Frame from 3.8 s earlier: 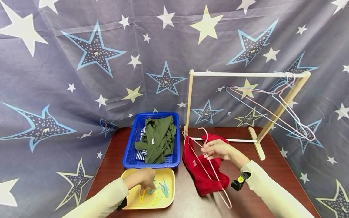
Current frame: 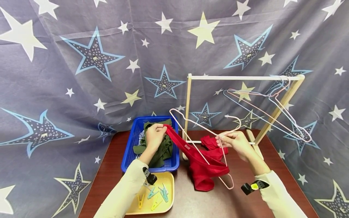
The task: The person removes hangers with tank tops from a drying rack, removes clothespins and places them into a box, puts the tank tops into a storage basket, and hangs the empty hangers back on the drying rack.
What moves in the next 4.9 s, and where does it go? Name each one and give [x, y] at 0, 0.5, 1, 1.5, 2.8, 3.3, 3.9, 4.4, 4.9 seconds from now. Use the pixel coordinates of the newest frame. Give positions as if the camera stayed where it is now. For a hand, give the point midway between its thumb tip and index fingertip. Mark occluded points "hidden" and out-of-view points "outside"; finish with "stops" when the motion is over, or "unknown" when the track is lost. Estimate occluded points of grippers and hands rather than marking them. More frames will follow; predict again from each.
red tank top: [204, 162] [202, 163] [202, 163] [202, 165] [202, 165] [202, 162] [195, 143] [192, 142] [187, 137]
pink wire hanger: [209, 143] [205, 135] [203, 126] [203, 122] [220, 134] [228, 138] [231, 141] [230, 142] [230, 144]
left hand: [161, 127] [171, 131] [180, 140] [186, 151] [187, 145] [188, 132] [181, 100] [175, 98] [168, 88]
right hand: [213, 137] [209, 129] [210, 123] [212, 121] [222, 126] [229, 129] [232, 132] [231, 134] [230, 136]

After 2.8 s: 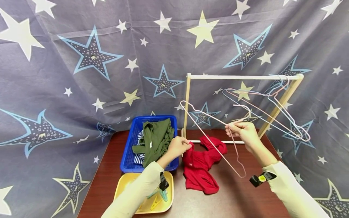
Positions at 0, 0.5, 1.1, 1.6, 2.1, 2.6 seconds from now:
red tank top: [201, 165] [201, 162] [194, 143] [191, 142] [186, 137] [179, 120]
pink wire hanger: [219, 134] [227, 137] [230, 140] [229, 142] stops
left hand: [186, 144] [188, 131] [180, 100] [174, 97] [167, 88] [158, 55]
right hand: [221, 125] [228, 129] [231, 132] [230, 134] stops

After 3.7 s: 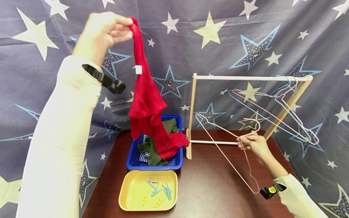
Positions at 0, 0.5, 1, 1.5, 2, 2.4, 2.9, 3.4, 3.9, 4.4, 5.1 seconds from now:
red tank top: hidden [157, 129] [161, 139] [163, 143] [162, 146] [163, 148] [162, 151] [162, 152] [164, 151] [156, 151] [156, 151]
pink wire hanger: hidden [233, 146] [233, 148] [232, 148] [233, 149] [233, 148] [233, 149] [233, 149] [234, 145] [238, 139] [240, 138]

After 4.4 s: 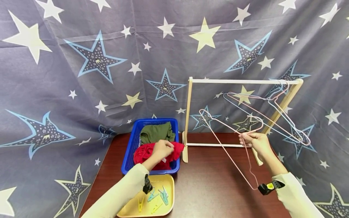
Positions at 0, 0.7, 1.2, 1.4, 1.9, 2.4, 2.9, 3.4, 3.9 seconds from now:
pink wire hanger: [234, 142] [236, 141] [243, 130] [250, 123] [259, 105] [255, 107] stops
left hand: [167, 147] [174, 156] stops
right hand: [235, 134] [236, 133] [242, 122] [249, 114] [258, 96] [252, 98] [252, 101] stops

